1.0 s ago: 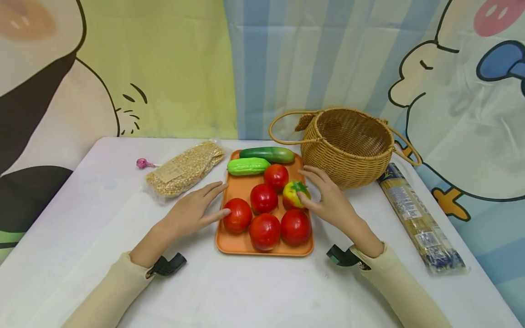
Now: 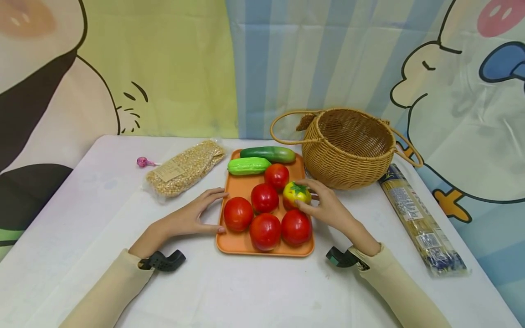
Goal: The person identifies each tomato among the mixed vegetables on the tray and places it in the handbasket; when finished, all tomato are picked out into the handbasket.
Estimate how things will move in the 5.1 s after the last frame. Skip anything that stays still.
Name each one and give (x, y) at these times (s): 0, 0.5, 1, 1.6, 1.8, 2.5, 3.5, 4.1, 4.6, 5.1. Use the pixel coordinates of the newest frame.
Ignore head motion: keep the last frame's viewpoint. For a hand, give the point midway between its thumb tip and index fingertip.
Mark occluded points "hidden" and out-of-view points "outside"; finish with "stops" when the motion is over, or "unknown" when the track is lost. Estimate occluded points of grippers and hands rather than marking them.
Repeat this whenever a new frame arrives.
yellow-red tomato with green stem: (296, 195) (296, 195) (297, 194) (300, 191) (302, 188) (318, 173) (338, 148) (349, 137) (347, 134) (342, 134)
right hand: (294, 194) (295, 193) (295, 193) (299, 188) (302, 186) (321, 171) (345, 146) (356, 135) (353, 128) (344, 127)

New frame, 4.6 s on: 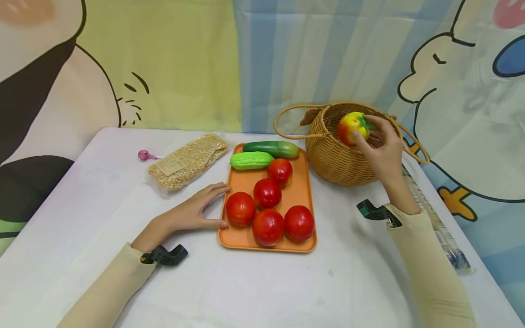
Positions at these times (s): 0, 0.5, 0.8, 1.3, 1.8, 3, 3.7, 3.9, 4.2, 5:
yellow-red tomato with green stem: (354, 129) (348, 129) (345, 132) (340, 137) hidden hidden hidden hidden hidden hidden
right hand: (359, 123) (351, 122) (347, 125) (339, 134) (339, 139) (340, 136) (352, 127) (353, 134) (346, 150) (314, 195)

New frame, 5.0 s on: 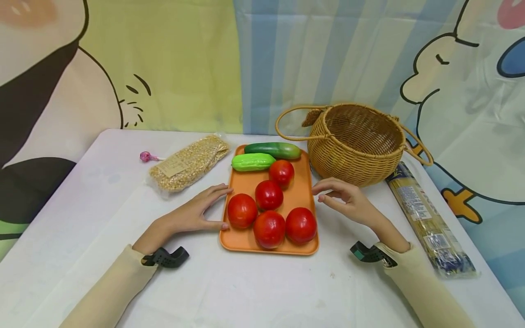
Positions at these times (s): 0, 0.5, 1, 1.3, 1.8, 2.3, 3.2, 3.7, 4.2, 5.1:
red tomato: (301, 226) (301, 226) (301, 226) (301, 227) (302, 226) (304, 225) (312, 217) (318, 207) (326, 187) (355, 149)
right hand: (316, 197) (309, 203) (303, 221) (301, 226) (301, 226) (304, 224) (314, 217) (320, 207) (331, 188) (362, 146)

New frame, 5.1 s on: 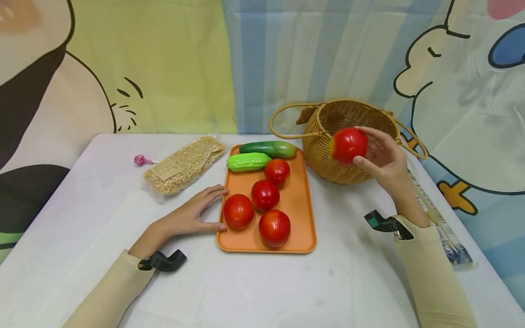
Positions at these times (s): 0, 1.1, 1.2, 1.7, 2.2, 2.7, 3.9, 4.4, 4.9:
red tomato: (349, 146) (343, 123) (342, 125) (336, 133) (326, 132) (348, 143) stops
right hand: (356, 142) (348, 117) (346, 118) (336, 130) (336, 135) (336, 135) (334, 126) (313, 142) (295, 155)

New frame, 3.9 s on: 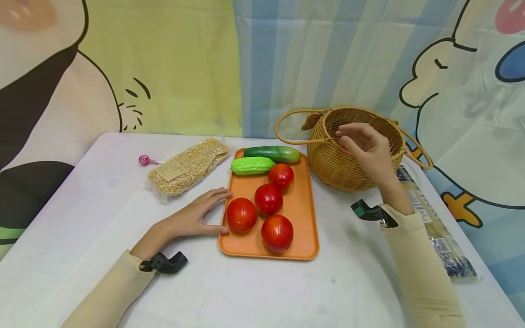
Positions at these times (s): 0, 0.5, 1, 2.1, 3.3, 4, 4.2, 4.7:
red tomato with yellowish patch: (281, 177) (281, 177) (281, 177) (282, 177) (283, 177) (283, 171) (283, 170) (289, 165)
right hand: (341, 133) (319, 148) (301, 160) (283, 180) (286, 176) (289, 170) (290, 170) (297, 165)

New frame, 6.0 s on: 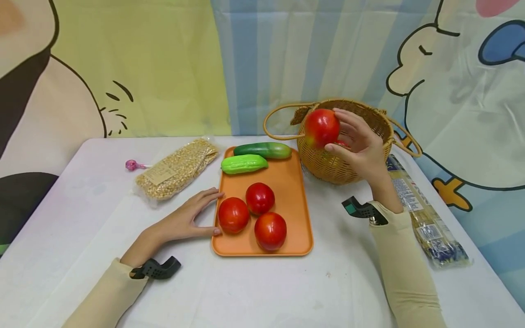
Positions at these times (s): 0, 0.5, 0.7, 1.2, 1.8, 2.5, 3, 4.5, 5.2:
red tomato with yellowish patch: (322, 128) (329, 121) (334, 117) (338, 115) (330, 129) (328, 137) stops
right hand: (330, 130) (337, 124) (338, 121) (341, 116) (333, 126) (332, 137) (331, 136) (321, 137) (288, 163)

